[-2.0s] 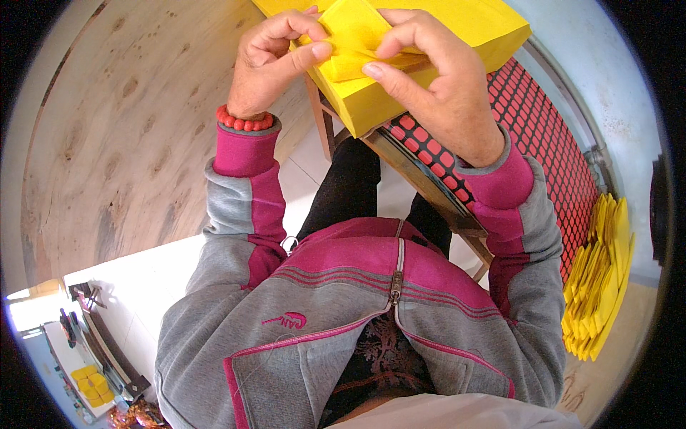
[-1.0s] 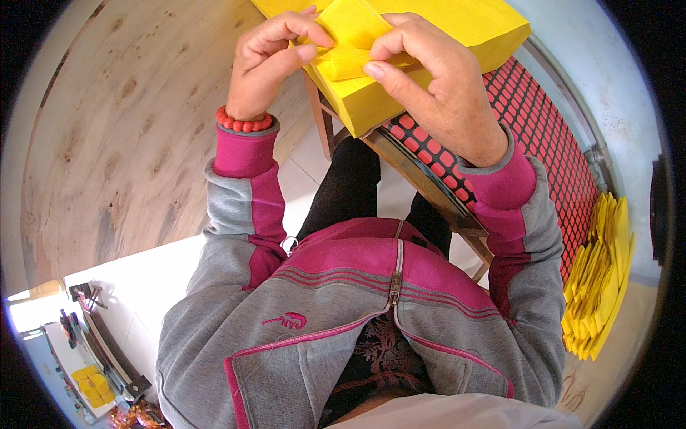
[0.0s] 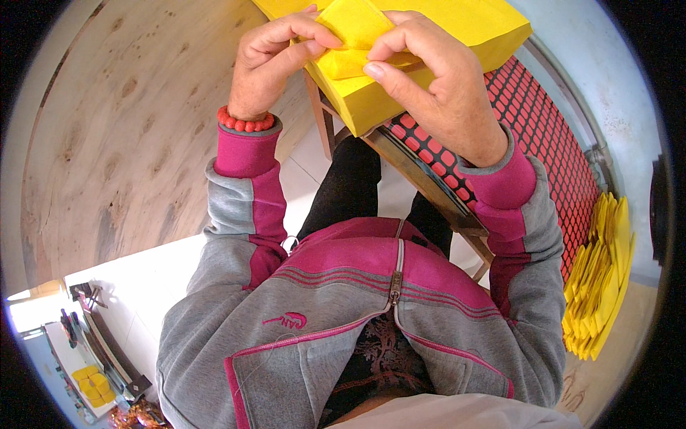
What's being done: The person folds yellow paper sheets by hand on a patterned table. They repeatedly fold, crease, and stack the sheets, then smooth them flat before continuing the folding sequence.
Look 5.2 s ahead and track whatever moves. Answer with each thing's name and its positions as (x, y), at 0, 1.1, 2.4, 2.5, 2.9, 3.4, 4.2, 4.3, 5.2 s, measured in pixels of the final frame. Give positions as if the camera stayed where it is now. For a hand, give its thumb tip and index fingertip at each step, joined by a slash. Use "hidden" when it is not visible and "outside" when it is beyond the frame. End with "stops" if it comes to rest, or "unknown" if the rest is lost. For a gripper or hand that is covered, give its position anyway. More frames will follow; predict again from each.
bunch of yellow paper sheets: (359, 21) (354, 58) (345, 4) (336, 9) outside (343, 3) stops
left hand: (305, 46)/(317, 44) (316, 40)/(329, 35) (290, 43)/(314, 45) (286, 44)/(310, 46) (291, 39)/(314, 39) (282, 55)/(311, 43) (303, 25)/(291, 22) (300, 28)/(290, 24) (308, 31)/(300, 24)
right hand: (379, 73)/(388, 61) (439, 177)/(448, 169) (425, 58)/(425, 29) (391, 58)/(388, 32) (380, 72)/(378, 43) (376, 65)/(383, 48) (380, 59)/(381, 40) (380, 60)/(384, 42) (381, 57)/(386, 39)

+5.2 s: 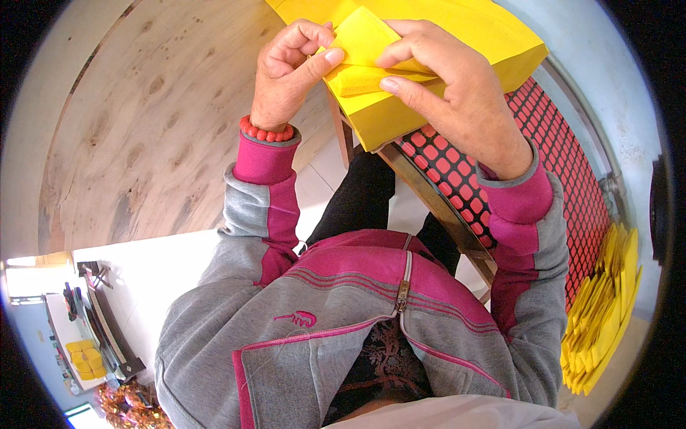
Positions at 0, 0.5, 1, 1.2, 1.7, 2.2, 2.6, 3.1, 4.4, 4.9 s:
bunch of yellow paper sheets: (370, 32) (367, 29) (364, 32) (366, 33) (368, 31) (362, 34) (361, 33) (357, 31) hidden (333, 62)
left hand: (336, 54)/(331, 48) (323, 60)/(335, 58) (318, 70)/(336, 61) (320, 77)/(336, 64) (333, 71)/(335, 68) (333, 72)/(333, 65) (325, 63)/(332, 60) (336, 74)/(334, 59) (313, 99)/(313, 100) (303, 95)/(305, 87)
right hand: (395, 81)/(400, 66) (390, 81)/(396, 65) (382, 85)/(389, 70) (384, 88)/(393, 72) (386, 86)/(396, 71) (382, 81)/(389, 68) (377, 78)/(391, 68) (372, 72)/(388, 65) (419, 189)/(425, 182) (348, 275)/(352, 262)

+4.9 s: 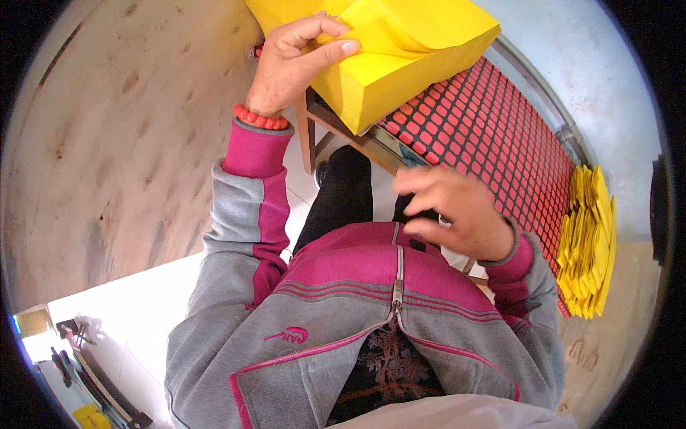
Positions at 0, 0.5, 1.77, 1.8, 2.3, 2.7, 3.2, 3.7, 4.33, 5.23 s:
bunch of yellow paper sheets: (381, 21) outside outside outside (412, 5) stops
left hand: (349, 49)/(348, 44) (361, 37)/(358, 31) (390, 37)/(385, 22) (391, 38)/(386, 23) (388, 26)/(381, 19) (386, 28)/(378, 20) (380, 23)/(382, 22) (381, 25)/(378, 19) (374, 22)/(386, 21) (376, 22)/(375, 19)
right hand: (410, 226)/(414, 208) (403, 43)/(418, 16) (437, 27)/(442, 24) (438, 27)/(442, 24) (434, 45)/(437, 26) (436, 59)/(437, 40) (436, 48)/(436, 40) (436, 42)/(445, 31) (435, 47)/(438, 41) (436, 50)/(435, 42)

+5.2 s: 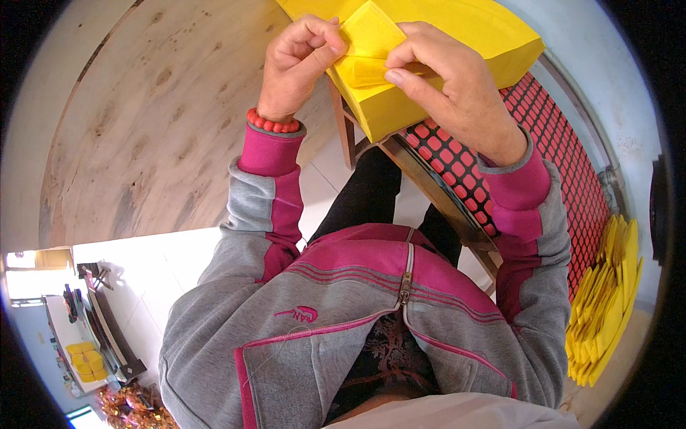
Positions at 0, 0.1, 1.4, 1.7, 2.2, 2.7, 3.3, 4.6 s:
left hand: (340, 47)/(338, 44) (338, 51)/(339, 48) (332, 67)/(353, 59) (331, 66)/(352, 59) (333, 66)/(353, 58) (333, 68)/(352, 59) (334, 69)/(352, 59) (345, 71)/(353, 59)

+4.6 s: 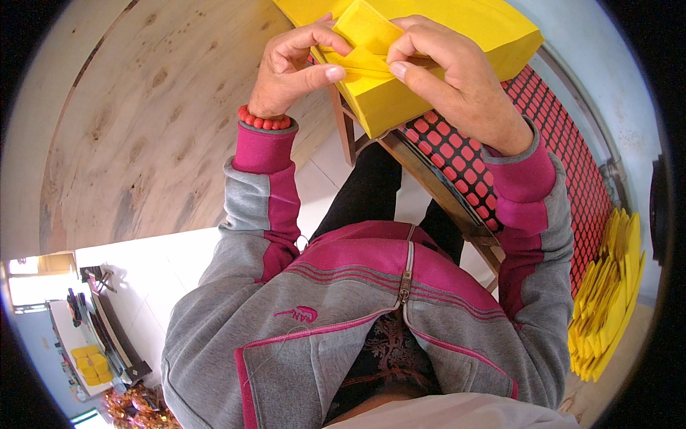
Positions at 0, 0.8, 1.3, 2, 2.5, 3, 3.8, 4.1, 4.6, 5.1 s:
bunch of yellow paper sheets: (368, 28) (387, 22) (388, 20) outside (561, 74) (564, 207) (564, 203) (553, 194) (559, 193) (547, 188)
left hand: (336, 68)/(344, 54) (348, 46)/(345, 46) (381, 50)/outside outside (544, 134)/(575, 132) (564, 290)/(567, 284) (574, 203)/(584, 179) (569, 204)/(579, 174) (570, 201)/(582, 187) (564, 193)/(569, 185)
right hand: (402, 68)/(404, 62) (403, 50)/(409, 15) (412, 45)/(413, 28) (509, 40)/(533, 17) (607, 85)/(570, 61) (587, 222)/(580, 211) (596, 206)/(591, 199) (592, 181)/(588, 182) (592, 175)/(598, 169) (585, 171)/(584, 169)

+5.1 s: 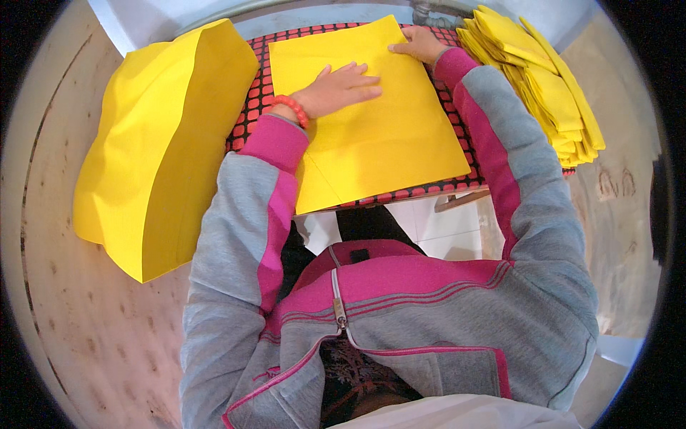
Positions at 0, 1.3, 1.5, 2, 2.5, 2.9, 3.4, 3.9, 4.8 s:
bunch of yellow paper sheets: (362, 114) (346, 114) (347, 117) (346, 120) (353, 121) (358, 126) (358, 126) (358, 117) (358, 112)
left hand: (373, 104)/(377, 81) (335, 126)/(332, 89) (335, 127)/(333, 88) (333, 134)/(333, 97) (337, 138)/(346, 110) (340, 141)/(350, 111) (339, 133)/(347, 106) (335, 137)/(343, 106) (337, 133)/(335, 100)
right hand: (384, 42)/(384, 40) (374, 47)/(383, 54) (359, 56)/(365, 48) (396, 71)/(401, 80) (402, 75)/(405, 83) (383, 71)/(392, 66) (418, 79)/(414, 89) (405, 60)/(403, 69) (414, 58)/(414, 72)

